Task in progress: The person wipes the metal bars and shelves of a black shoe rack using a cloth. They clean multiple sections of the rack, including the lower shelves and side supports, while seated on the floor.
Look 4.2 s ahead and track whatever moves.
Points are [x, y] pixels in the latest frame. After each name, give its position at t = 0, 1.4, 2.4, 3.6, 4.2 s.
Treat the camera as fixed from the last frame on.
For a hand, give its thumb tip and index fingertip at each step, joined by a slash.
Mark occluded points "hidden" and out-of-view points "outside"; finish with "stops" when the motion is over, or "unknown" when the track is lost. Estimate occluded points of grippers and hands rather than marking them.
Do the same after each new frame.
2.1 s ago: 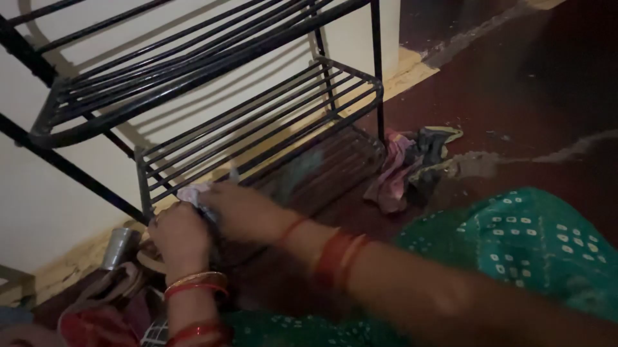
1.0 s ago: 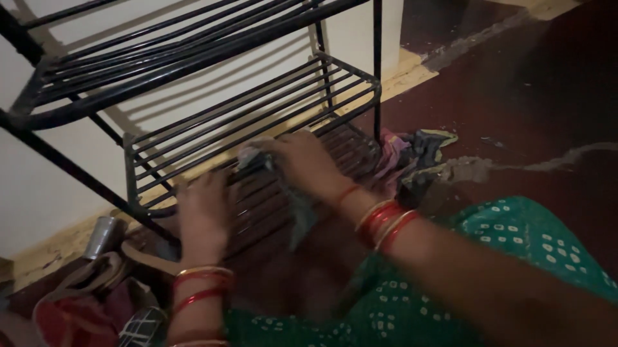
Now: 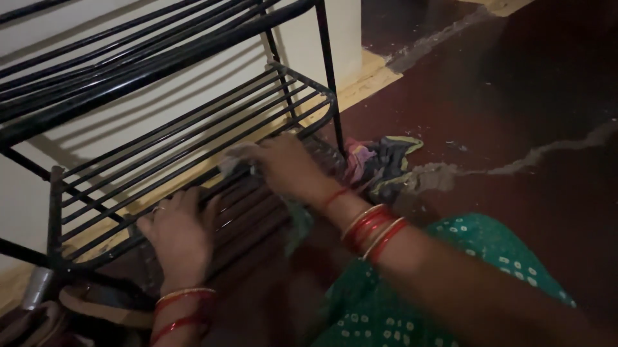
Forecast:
light blue patterned cloth: [246, 164] [176, 181] [119, 217] [124, 251] [121, 249]
left hand: [215, 201]/[198, 194] [207, 225]/[169, 184] [156, 245]/[113, 217] [81, 245]/[88, 222] [91, 250]/[90, 233]
right hand: [258, 164]/[230, 152] [193, 198]/[174, 182] [141, 240]/[127, 221] [147, 250]/[116, 234] [141, 267]/[106, 238]

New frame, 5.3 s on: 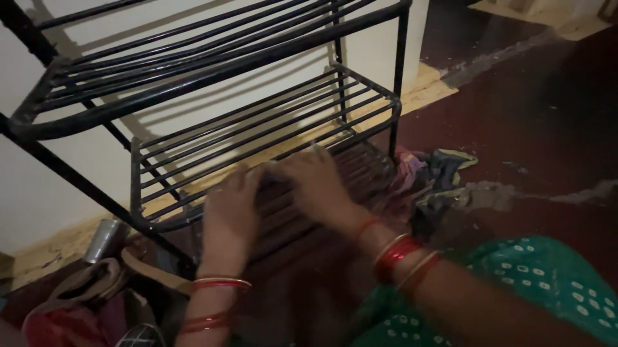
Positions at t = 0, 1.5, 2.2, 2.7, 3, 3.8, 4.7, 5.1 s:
light blue patterned cloth: [272, 173] [227, 182] [219, 185] [199, 158] [235, 144] [203, 155] [246, 171] [210, 195]
left hand: [245, 196]/[259, 168] [202, 183]/[207, 178] [201, 188]/[205, 177] [209, 174]/[187, 157] [235, 162]/[227, 139] [210, 181]/[200, 144] [234, 204]/[246, 168] [211, 227]/[202, 187]
right hand: [300, 185]/[268, 162] [247, 173]/[223, 160] [241, 184]/[228, 176] [212, 178]/[196, 156] [240, 159]/[237, 145] [216, 180]/[205, 170] [269, 219]/[249, 181] [237, 242]/[214, 210]

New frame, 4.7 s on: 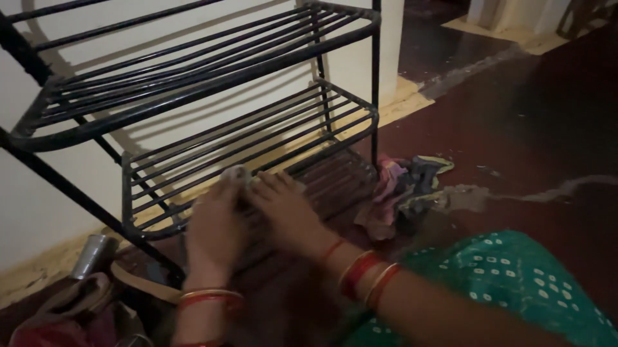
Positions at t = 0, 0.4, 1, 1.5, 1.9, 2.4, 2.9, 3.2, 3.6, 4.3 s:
light blue patterned cloth: [239, 180] [206, 203] [217, 198] [216, 198] [181, 210] [184, 212] [187, 212] [191, 212] [208, 211] [152, 216]
left hand: [228, 211]/[239, 176] [206, 234]/[197, 196] [204, 215]/[205, 194] [208, 222]/[215, 195] [180, 227]/[176, 206] [188, 230]/[176, 201] [189, 252]/[181, 202] [186, 249]/[186, 209] [192, 241]/[196, 204] [146, 226]/[142, 211]
right hand: [262, 226]/[242, 189] [231, 249]/[209, 218] [239, 234]/[219, 189] [238, 233]/[224, 195] [201, 248]/[187, 209] [213, 244]/[185, 220] [207, 230]/[194, 217] [223, 240]/[196, 206] [237, 230]/[211, 210] [173, 221]/[153, 215]

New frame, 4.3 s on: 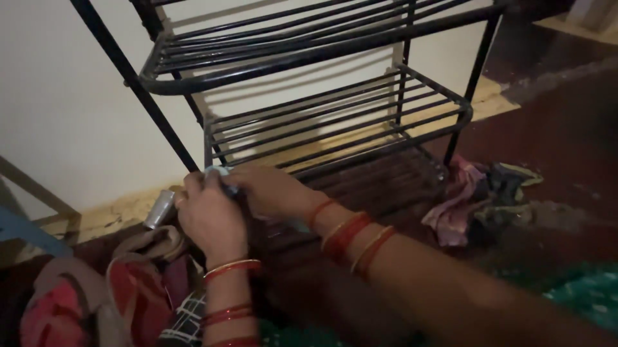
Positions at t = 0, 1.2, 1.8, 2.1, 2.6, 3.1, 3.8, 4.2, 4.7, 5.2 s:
light blue patterned cloth: [224, 180] [305, 167] [295, 175] [280, 179] [316, 167] [295, 165] [327, 160] [340, 150] [399, 127] [372, 136]
left hand: [219, 189]/[216, 174] [290, 189]/[298, 156] [272, 196]/[280, 162] [263, 191]/[272, 168] [297, 176]/[302, 153] [277, 165]/[276, 155] [309, 162]/[311, 150] [341, 154]/[339, 141] [391, 130]/[393, 119] [351, 149]/[361, 130]
right hand: [243, 188]/[225, 179] [320, 179]/[306, 153] [319, 176]/[297, 159] [287, 204]/[278, 168] [332, 161]/[313, 150] [305, 162]/[286, 160] [345, 156]/[327, 147] [350, 153]/[347, 143] [413, 123]/[403, 116] [384, 152]/[378, 118]

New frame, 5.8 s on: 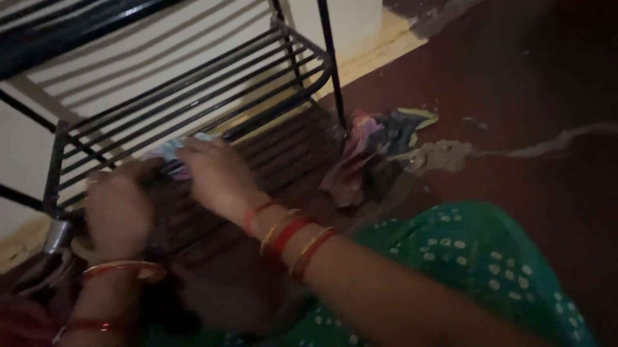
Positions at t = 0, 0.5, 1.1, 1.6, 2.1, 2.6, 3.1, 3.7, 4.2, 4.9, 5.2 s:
light blue patterned cloth: [176, 154] [129, 183] [83, 195] [68, 201] [74, 180] [132, 195] [161, 194] [159, 127] [119, 162] [169, 157] [184, 136]
left hand: [148, 191]/[162, 161] [110, 216]/[115, 183] [66, 218]/[57, 189] [61, 217]/[43, 197] [74, 214]/[44, 171] [93, 213]/[84, 176] [146, 214]/[78, 173] [148, 176]/[103, 164] [135, 170]/[101, 166] [129, 173]/[111, 163] [123, 169]/[109, 160]
right hand: [198, 171]/[178, 153] [155, 200]/[135, 177] [113, 208]/[80, 169] [76, 220]/[53, 205] [77, 169]/[46, 153] [126, 182]/[104, 177] [107, 192]/[96, 177] [162, 119]/[152, 105] [124, 164]/[98, 158] [130, 164]/[110, 158] [191, 146]/[168, 131]

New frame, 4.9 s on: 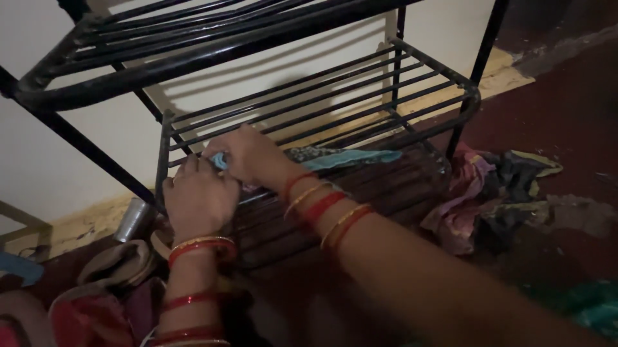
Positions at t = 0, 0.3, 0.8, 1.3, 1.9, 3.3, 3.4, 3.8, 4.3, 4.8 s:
light blue patterned cloth: [266, 159] [286, 140] [273, 146] [306, 140] [246, 138] [242, 144] [249, 142] [254, 180] [239, 202] [100, 183]
left hand: [228, 170]/[207, 156] [223, 165]/[205, 153] [244, 154]/[230, 142] [250, 157]/[234, 130] [243, 156]/[218, 136] [238, 152]/[213, 123] [238, 155]/[214, 122] [211, 169]/[192, 157] [171, 210]/[116, 207] [102, 195]/[134, 173]
right hand: [227, 161]/[209, 152] [291, 151]/[271, 132] [277, 155]/[261, 137] [309, 141]/[292, 125] [249, 142]/[229, 129] [247, 155]/[230, 135] [263, 158]/[246, 144] [262, 198]/[243, 168] [214, 222]/[185, 196] [111, 189]/[92, 162]

